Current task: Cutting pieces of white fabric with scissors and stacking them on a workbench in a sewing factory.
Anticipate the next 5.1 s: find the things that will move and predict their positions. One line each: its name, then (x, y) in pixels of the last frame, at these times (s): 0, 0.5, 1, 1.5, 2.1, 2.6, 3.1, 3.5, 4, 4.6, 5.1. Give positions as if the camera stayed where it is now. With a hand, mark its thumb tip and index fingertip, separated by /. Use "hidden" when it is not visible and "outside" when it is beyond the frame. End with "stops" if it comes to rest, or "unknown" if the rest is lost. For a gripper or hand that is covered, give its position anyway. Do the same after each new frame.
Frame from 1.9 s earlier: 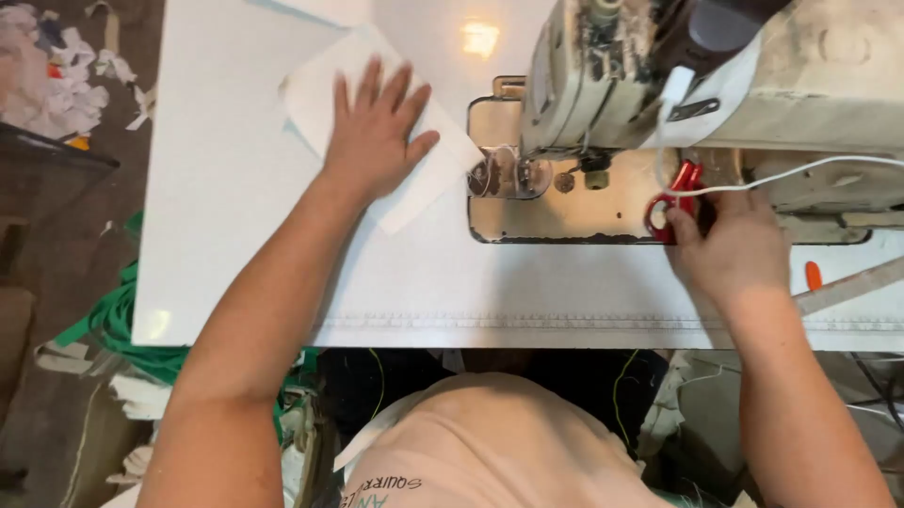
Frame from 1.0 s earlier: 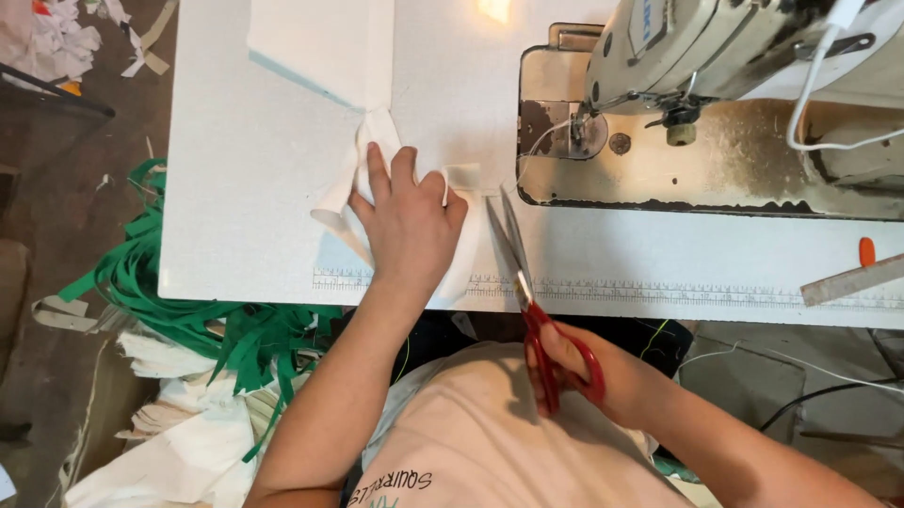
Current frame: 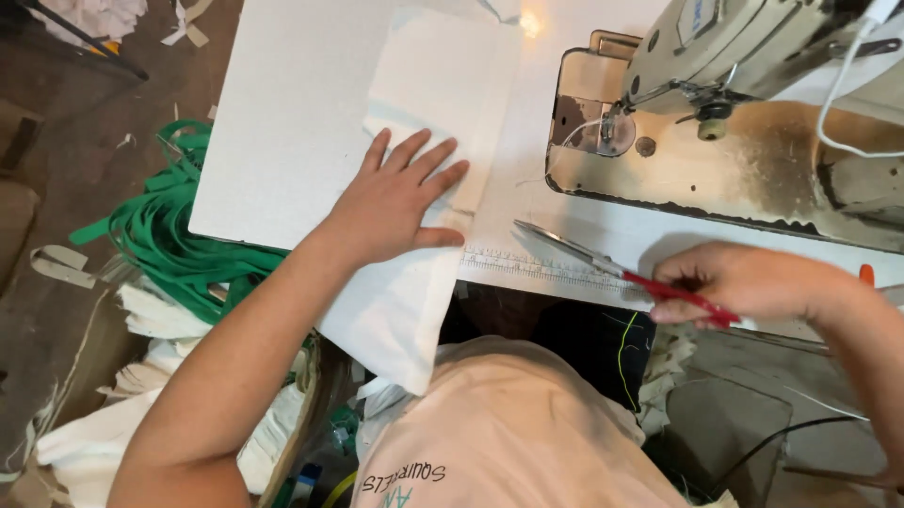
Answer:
red-handled scissors: (629, 277) (554, 234) (550, 329) (788, 287) (611, 269) (580, 228) (701, 315) (708, 342) (621, 264) (585, 228) (590, 307)
white fabric piece: (395, 299) (411, 253) (419, 247) (769, 197) stops
white fabric piece: (438, 106) (431, 139) (400, 85) (379, 209) (415, 270) (418, 259) (574, 219) (678, 224) stops
white fabric piece: hidden (439, 49) (429, 50) (417, 51) (445, 119) (405, 99) (366, 13) (406, 238) (426, 292) (427, 285) (444, 249)
white fabric piece: hidden hidden hidden hidden hidden hidden hidden (403, 67) (443, 111) (446, 113) (412, 83)
left hand: (462, 240)/(462, 163) (461, 240)/(461, 149) (479, 163)/(440, 90) (379, 285)/(416, 281) (470, 261)/(471, 177) (474, 229)/(450, 112) (346, 63)/(366, 44) (433, 346)/(451, 333) (483, 246)/(490, 155) (482, 249)/(489, 141) (499, 202)/(474, 82)
right hand: (654, 320)/(679, 323) (572, 272)/(619, 252) (564, 359)/(596, 374) (774, 307)/(791, 348) (628, 302)/(674, 293) (590, 268)/(637, 264) (702, 347)/(715, 372) (708, 380)/(739, 399) (644, 304)/(682, 297) (607, 263)/(645, 252) (604, 337)/(628, 347)

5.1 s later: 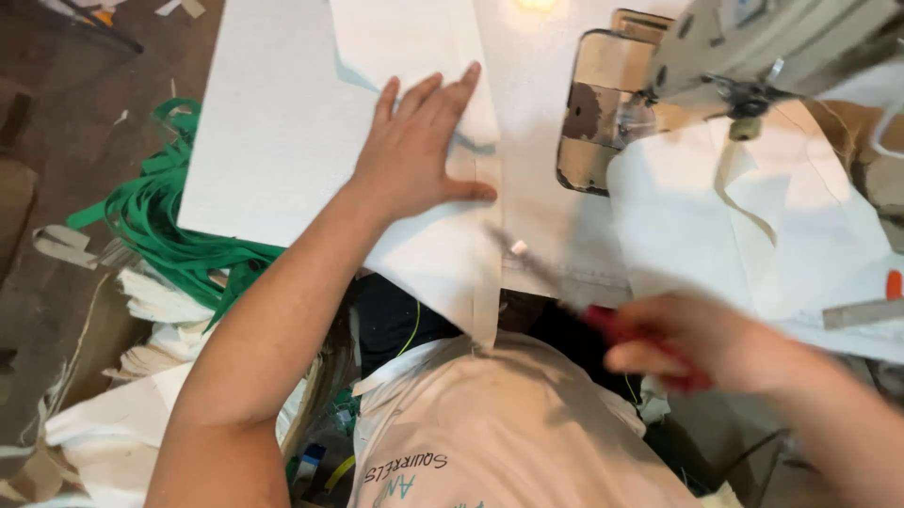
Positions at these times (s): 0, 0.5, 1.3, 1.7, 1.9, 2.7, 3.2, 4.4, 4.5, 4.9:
red-handled scissors: (593, 313) (798, 305) (595, 252) (622, 234) (585, 335) (686, 323) (558, 263) (812, 324) (814, 342) (697, 303)
white fabric piece: (692, 219) (847, 241) (791, 177) (791, 177) (791, 177) (791, 177) (791, 177) hidden hidden hidden
white fabric piece: (441, 247) (712, 188) (665, 171) (665, 171) (665, 171) hidden hidden hidden hidden hidden
white fabric piece: (410, 63) (333, 19) (428, 294) (439, 259) (477, 241) (651, 221) (651, 221) hidden hidden hidden
white fabric piece: hidden hidden (542, 107) (495, 80) (502, 54) (443, 306) (464, 279) (730, 211) stops
white fabric piece: hidden hidden hidden hidden hidden (461, 119) (478, 109) (186, 2) outside (413, 232)
left hand: (500, 200)/(475, 68) (277, 100)/(339, 71) (487, 279)/(508, 161) (493, 226)/(480, 104) (522, 164)/(488, 59) (420, 375)/(426, 349) (459, 263)/(469, 162) unknown
right hand: (607, 347)/(631, 357) (777, 328)/(798, 378) (615, 295)/(657, 292) (634, 298)/(653, 305) (605, 371)/(637, 383) (713, 383)/(755, 374) (569, 309)/(625, 296) (792, 363)/(843, 393) (794, 392)/(846, 412) (692, 352)/(746, 369)

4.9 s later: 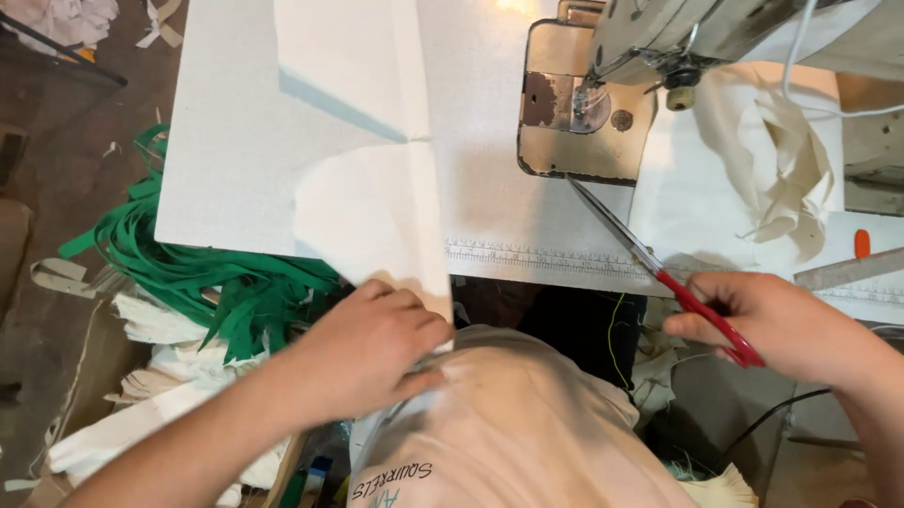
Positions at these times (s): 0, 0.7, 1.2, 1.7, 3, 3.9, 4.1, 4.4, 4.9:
red-handled scissors: (664, 277) (587, 249) (567, 308) (756, 286) (561, 250) (770, 253) (761, 318) (714, 270) (621, 273)
white fabric piece: (379, 226) (421, 264) (430, 236) (555, 205) (605, 170) hidden hidden hidden hidden
white fabric piece: (353, 63) (443, 106) (393, 60) (319, 46) (414, 256) (648, 212) (628, 214) stops
white fabric piece: hidden hidden hidden hidden (461, 108) (236, 19) (307, 84) (385, 239) (421, 260)
white fabric piece: hidden hidden hidden hidden hidden hidden hidden (474, 77) (508, 84)
left hand: (447, 366)/(450, 331) (476, 252)/(484, 148) (487, 161)/(451, 48) (289, 108)/(320, 80) (468, 250)/(472, 144) outside (275, 145)/(285, 146) (424, 324)/(434, 316) (457, 238)/(463, 143)
right hand: (663, 325)/(715, 337) (608, 293)/(656, 273) (591, 336)/(609, 346) (732, 328)/(772, 356) (576, 295)/(628, 274) (743, 282)/(779, 319) (740, 353)/(794, 377) (707, 309)/(721, 328) (641, 324)/(669, 323)

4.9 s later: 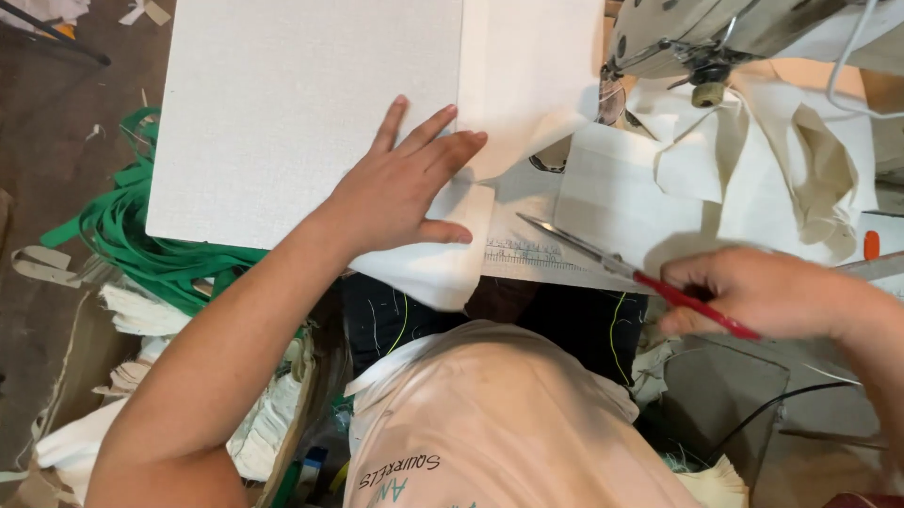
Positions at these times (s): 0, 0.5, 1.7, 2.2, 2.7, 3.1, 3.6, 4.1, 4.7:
red-handled scissors: (638, 277) (590, 202) (786, 255) (674, 290) (554, 241) (566, 243) (703, 297) (789, 343) (618, 244)
white fabric piece: (424, 254) (436, 267) (616, 180) stops
white fabric piece: (530, 78) (531, 72) (429, 102) (452, 240) (436, 267) (428, 260) (641, 186) hidden hidden
white fabric piece: hidden hidden outside (423, 65) (464, 87) (417, 69) (364, 38) (324, 157) (424, 283)
white fabric piece: hidden hidden hidden hidden hidden hidden hidden (398, 5) (490, 74)
left hand: (472, 240)/(480, 139) (466, 243)/(481, 135) (356, 188)/(370, 152) (439, 189)/(437, 120) (458, 239)/(456, 118) (461, 201)/(428, 86) (363, 122)/(362, 100) (294, 194)/(319, 175) (448, 238)/(448, 134)
right hand: (659, 330)/(688, 328) (610, 249)/(661, 225) (756, 279)/(781, 307) (696, 347)/(740, 343) (566, 284)/(622, 276) (569, 296)/(619, 298) (697, 331)/(715, 354) (790, 388)/(847, 391) (641, 297)/(687, 285)

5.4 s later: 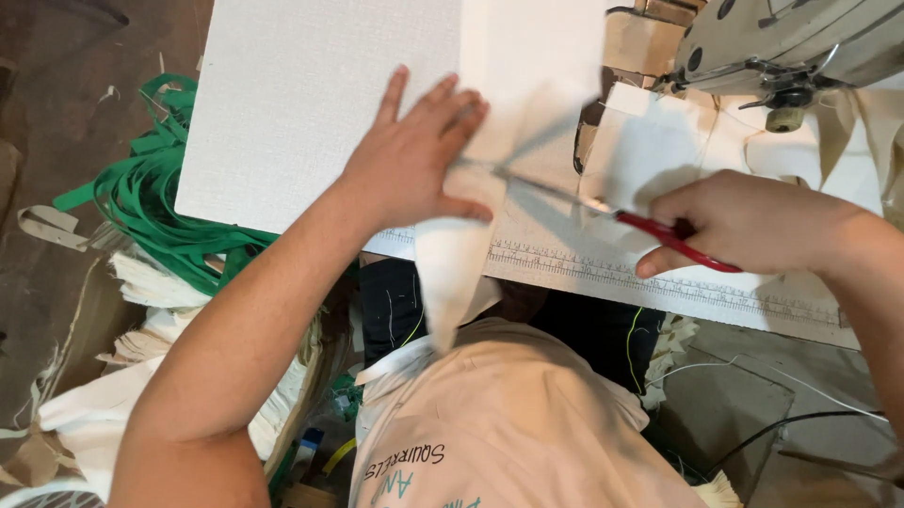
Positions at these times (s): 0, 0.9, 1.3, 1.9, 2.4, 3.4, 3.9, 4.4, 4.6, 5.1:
red-handled scissors: (619, 216) (807, 385) (648, 281) (575, 257) (552, 259) (743, 365) (612, 254) (597, 221) (588, 324) (806, 350)
white fabric piece: (455, 254) (660, 172) (660, 172) (660, 172) (660, 172) hidden hidden hidden hidden hidden
white fabric piece: (530, 71) (450, 290) (471, 249) (479, 262) (480, 265) (651, 249) (651, 249) (651, 249) (651, 249) hidden
white fabric piece: hidden (459, 93) (474, 89) (483, 87) (487, 85) (414, 242) (435, 284) (438, 267) (489, 228) (675, 218)
white fabric piece: hidden hidden hidden hidden hidden (433, 61) (460, 74) (444, 66) (426, 36) (380, 199)
left hand: (498, 219)/(488, 102) (402, 364)/(402, 348) (464, 257)/(477, 146) (464, 255)/(481, 125) (468, 257)/(491, 122) (408, 343)/(408, 342) (477, 246)/(489, 139) (484, 222)/(477, 85) (513, 156)/(472, 30) (385, 315)/(372, 313)
right hand: (633, 272)/(687, 266) (819, 453)/(873, 446) (665, 336)/(723, 326) (587, 304)/(647, 294) (555, 308)/(601, 303) (755, 430)/(807, 427) (625, 301)/(688, 286) (610, 278)/(665, 272) (598, 371)/(629, 378) (789, 395)/(841, 418)

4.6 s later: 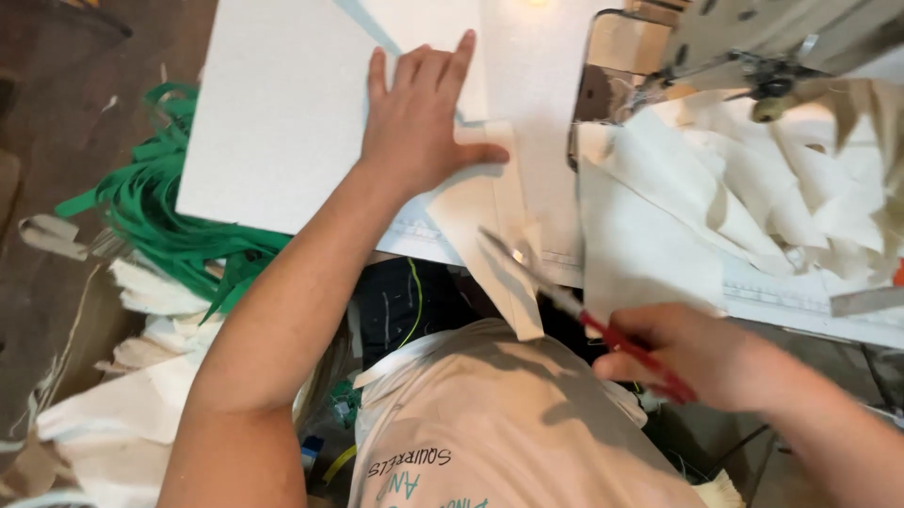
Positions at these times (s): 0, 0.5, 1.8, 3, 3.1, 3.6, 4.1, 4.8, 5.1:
red-handled scissors: (585, 317) (801, 343) (588, 303) (564, 247) (563, 244) (592, 311) (771, 318) (607, 240) (605, 227)
white fabric piece: (487, 226) (669, 216) hidden hidden hidden hidden hidden hidden hidden
white fabric piece: (424, 42) (380, 199) (476, 254) (590, 206) (590, 206) (590, 206) hidden hidden hidden
white fabric piece: hidden (430, 42) (425, 68) (414, 271) (413, 271) (484, 207) (644, 177) (608, 149) (608, 149)
white fabric piece: hidden hidden hidden (440, 105) (446, 104) (388, 24) (410, 238) (433, 258) (432, 239)
white fabric piece: hidden hidden hidden hidden hidden hidden (444, 62) (483, 79) (488, 76)
left hand: (509, 155)/(468, 34) (386, 309)/(373, 308) (508, 164)/(468, 67) (468, 250)/(474, 142) (468, 248)/(476, 141) (491, 91)/(443, 9) (434, 323)/(433, 326) (494, 244)/(525, 129) (501, 232)/(524, 108)
right hand: (595, 363)/(627, 370) (785, 387)/(837, 409) (596, 357)/(636, 357) (583, 293)/(634, 274) (583, 294)/(627, 273) (593, 349)/(631, 363) (759, 354)/(819, 381) (620, 281)/(673, 276) (619, 277)/(678, 264)

